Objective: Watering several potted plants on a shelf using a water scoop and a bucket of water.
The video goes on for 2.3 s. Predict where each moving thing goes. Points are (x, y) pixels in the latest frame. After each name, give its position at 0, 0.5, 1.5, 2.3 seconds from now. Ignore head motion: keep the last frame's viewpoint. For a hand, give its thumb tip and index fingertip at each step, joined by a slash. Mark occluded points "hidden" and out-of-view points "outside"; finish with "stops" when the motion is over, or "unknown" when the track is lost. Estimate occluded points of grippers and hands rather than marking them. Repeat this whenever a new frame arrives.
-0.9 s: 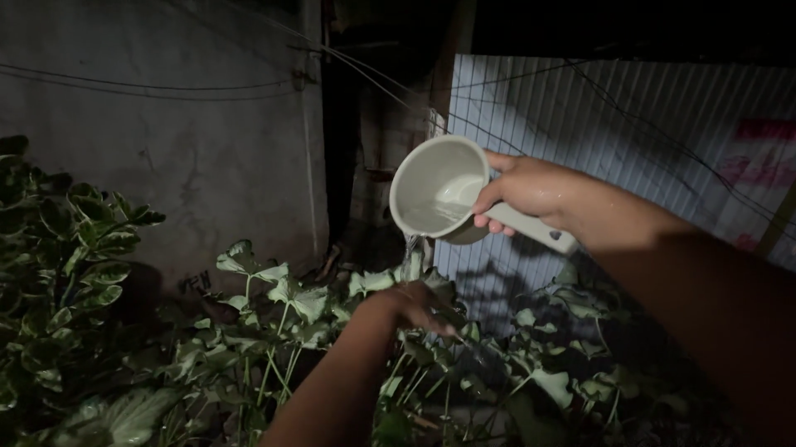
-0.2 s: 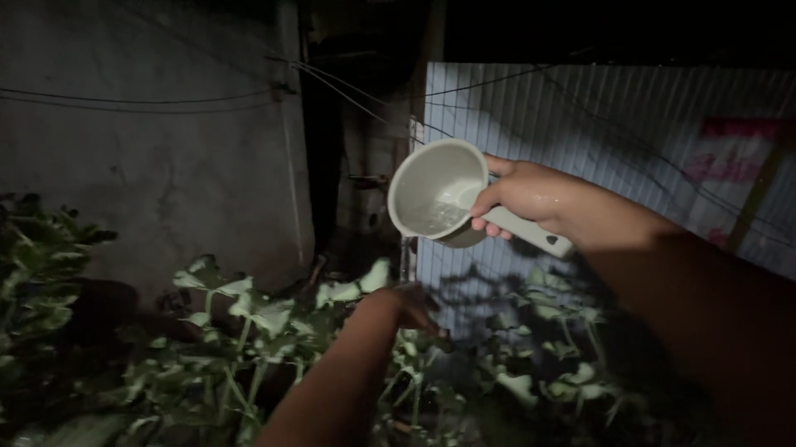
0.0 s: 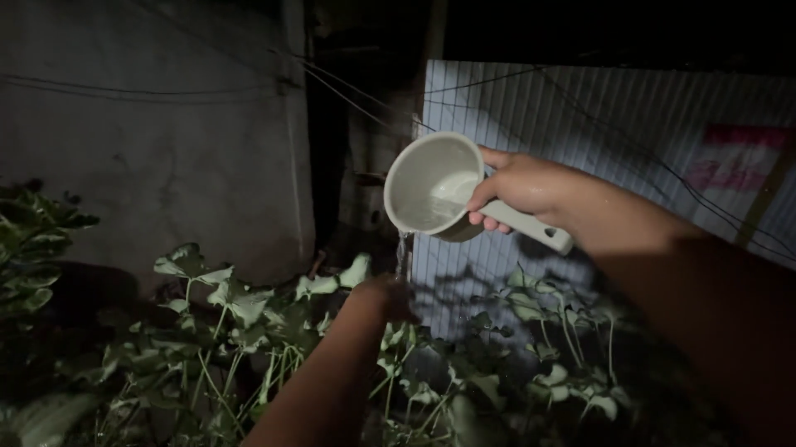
white plastic water scoop: (444, 187) (505, 199) (617, 203) (699, 208)
left hand: (447, 330)/(443, 306) (501, 353)/(492, 325) (571, 347)/(548, 309) (613, 352)/(580, 333)
right hand: (471, 204)/(462, 157) (540, 214)/(522, 165) (654, 217)/(632, 168) (748, 224)/(712, 174)

